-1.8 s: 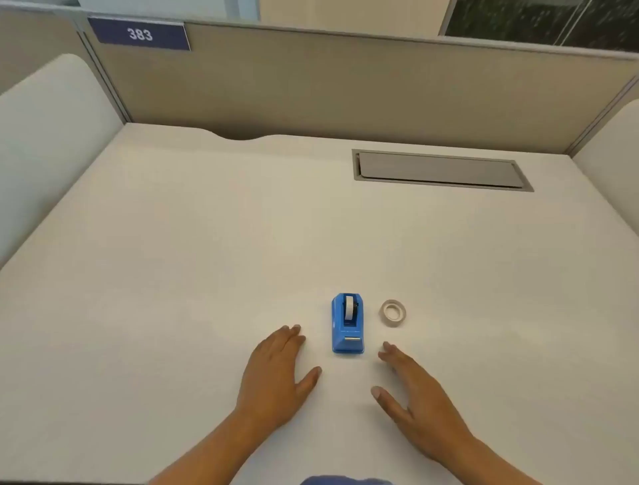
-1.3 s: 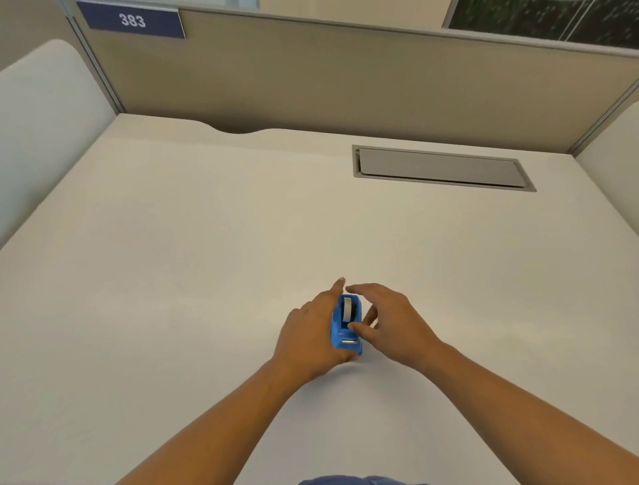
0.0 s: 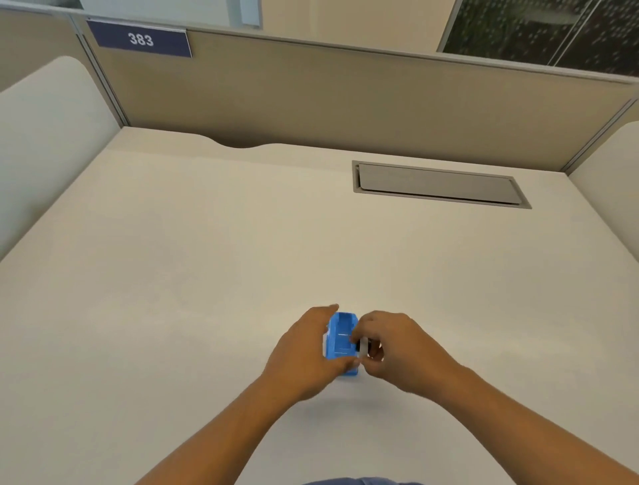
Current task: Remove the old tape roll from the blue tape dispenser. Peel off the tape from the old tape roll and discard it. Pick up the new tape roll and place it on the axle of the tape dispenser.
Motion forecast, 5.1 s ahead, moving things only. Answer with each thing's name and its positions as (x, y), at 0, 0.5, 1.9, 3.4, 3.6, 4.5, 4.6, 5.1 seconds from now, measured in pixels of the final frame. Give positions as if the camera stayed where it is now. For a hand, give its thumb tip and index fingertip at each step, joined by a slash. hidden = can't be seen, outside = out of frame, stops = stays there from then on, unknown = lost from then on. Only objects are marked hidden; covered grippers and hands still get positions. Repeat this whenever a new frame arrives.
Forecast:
thin white tape roll: (364, 347) (367, 349) (376, 377) (392, 348) (404, 333) (418, 318) stops
black dispenser axle: (362, 347) hidden (364, 378) (370, 339) (361, 330) (358, 302) (357, 302) (349, 314)
left hand: (359, 358)/(337, 302) (377, 358)/(367, 339) (360, 395)/(366, 376) (374, 354)/(370, 324) (361, 344)/(363, 315) (358, 313)/(359, 292) (359, 314)/(358, 293) (354, 324)/(352, 307)
right hand: (364, 353)/(351, 346) (360, 372)/(360, 328) (369, 408)/(370, 357) (388, 349)/(413, 339) (402, 331)/(416, 328) (422, 316)/(419, 310) (422, 315)/(421, 307) (383, 339)/(385, 312)

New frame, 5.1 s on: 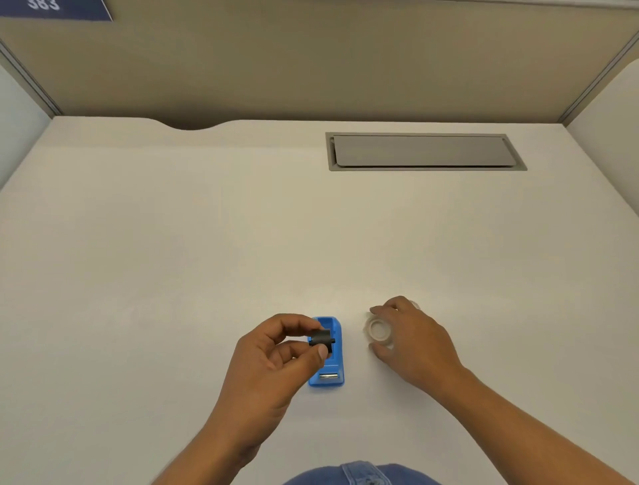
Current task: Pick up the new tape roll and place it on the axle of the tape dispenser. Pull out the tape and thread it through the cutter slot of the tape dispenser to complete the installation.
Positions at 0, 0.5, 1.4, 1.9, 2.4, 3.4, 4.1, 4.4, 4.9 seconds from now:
thicker beige tape roll: (379, 329) (372, 352) (346, 440) (351, 434) (336, 406) (327, 330) (328, 332) stops
black dispenser axle: (321, 339) (323, 348) (342, 369) (344, 363) (337, 360) (328, 332) stops
left hand: (328, 351)/(324, 330) (326, 400)/(311, 370) outside/(333, 414) (326, 458)/(331, 414) (319, 405)/(326, 400) (315, 327)/(317, 322) (338, 394)/(313, 312) (335, 377)/(315, 311) (336, 375)/(315, 311)
right hand: (370, 342)/(371, 309) (365, 356)/(371, 326) (339, 481)/(339, 401) (355, 437)/(351, 416) (352, 408)/(347, 409) (337, 331)/(332, 328) (328, 355)/(327, 311) (322, 346)/(318, 309) (319, 345)/(316, 310)

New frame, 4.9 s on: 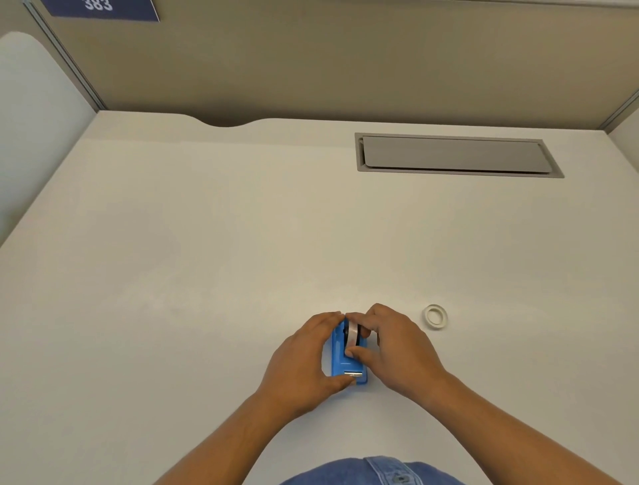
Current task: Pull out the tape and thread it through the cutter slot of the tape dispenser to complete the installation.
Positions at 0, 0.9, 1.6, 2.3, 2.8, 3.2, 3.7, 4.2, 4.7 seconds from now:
blue tape dispenser: (349, 352) (348, 368) stops
thicker beige tape roll: (351, 335) (347, 347) (349, 350) (348, 345) (349, 350) (348, 350) (348, 350) (349, 353) (347, 346)
left hand: (360, 374)/(341, 309) (348, 347)/(337, 324) (347, 344)/(350, 343) (329, 346)/(342, 326) (338, 349)/(349, 330) (339, 345)/(347, 329) (344, 346)/(351, 338) (328, 342)/(341, 344) (336, 314)/(340, 320)
right hand: (345, 343)/(343, 308) (346, 358)/(347, 344) (349, 354)/(345, 344) (347, 365)/(346, 322) (346, 363)/(346, 323) (346, 363)/(345, 330) (343, 362)/(346, 330) (342, 362)/(350, 346) (342, 362)/(347, 327)

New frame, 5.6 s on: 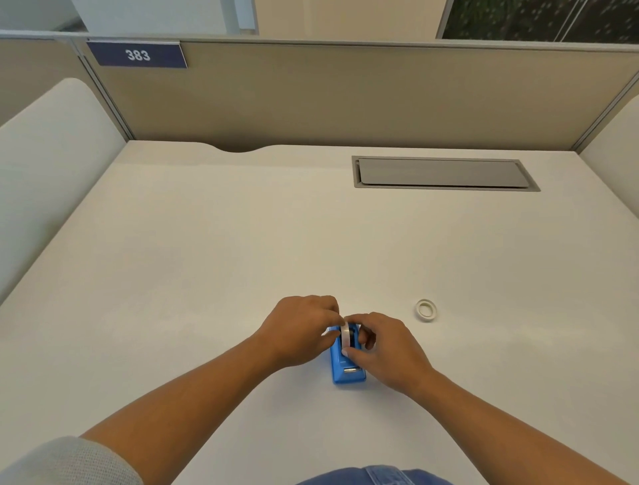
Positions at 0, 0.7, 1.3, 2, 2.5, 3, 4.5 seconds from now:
left hand: (339, 328)/(348, 322) (335, 323)/(339, 324) (344, 315)/(343, 319) (351, 325)/(346, 312) (343, 382)/(335, 303) (348, 386)/(342, 319) (347, 384)/(338, 314)
right hand: (343, 348)/(342, 320) (342, 345)/(354, 340) (341, 352)/(344, 321) (350, 327)/(352, 330) (353, 346)/(349, 350) (353, 386)/(355, 385) (350, 374)/(358, 369)

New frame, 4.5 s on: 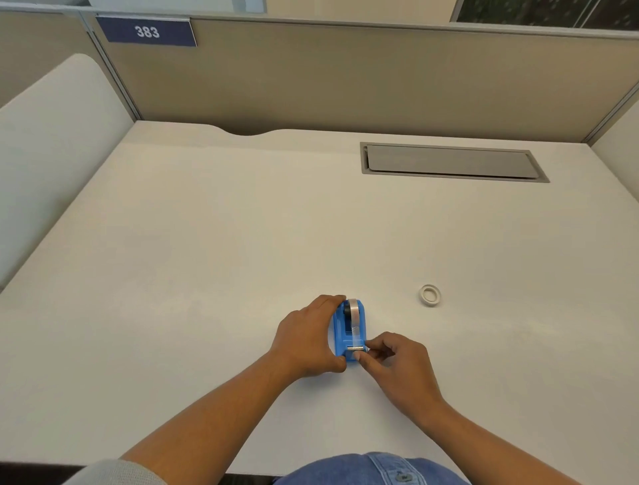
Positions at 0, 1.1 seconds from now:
blue tape dispenser: (350, 331) (351, 312)
left hand: (351, 362)/(343, 295) (346, 337)/(331, 270)
right hand: (354, 353)/(362, 348) (368, 338)/(383, 335)

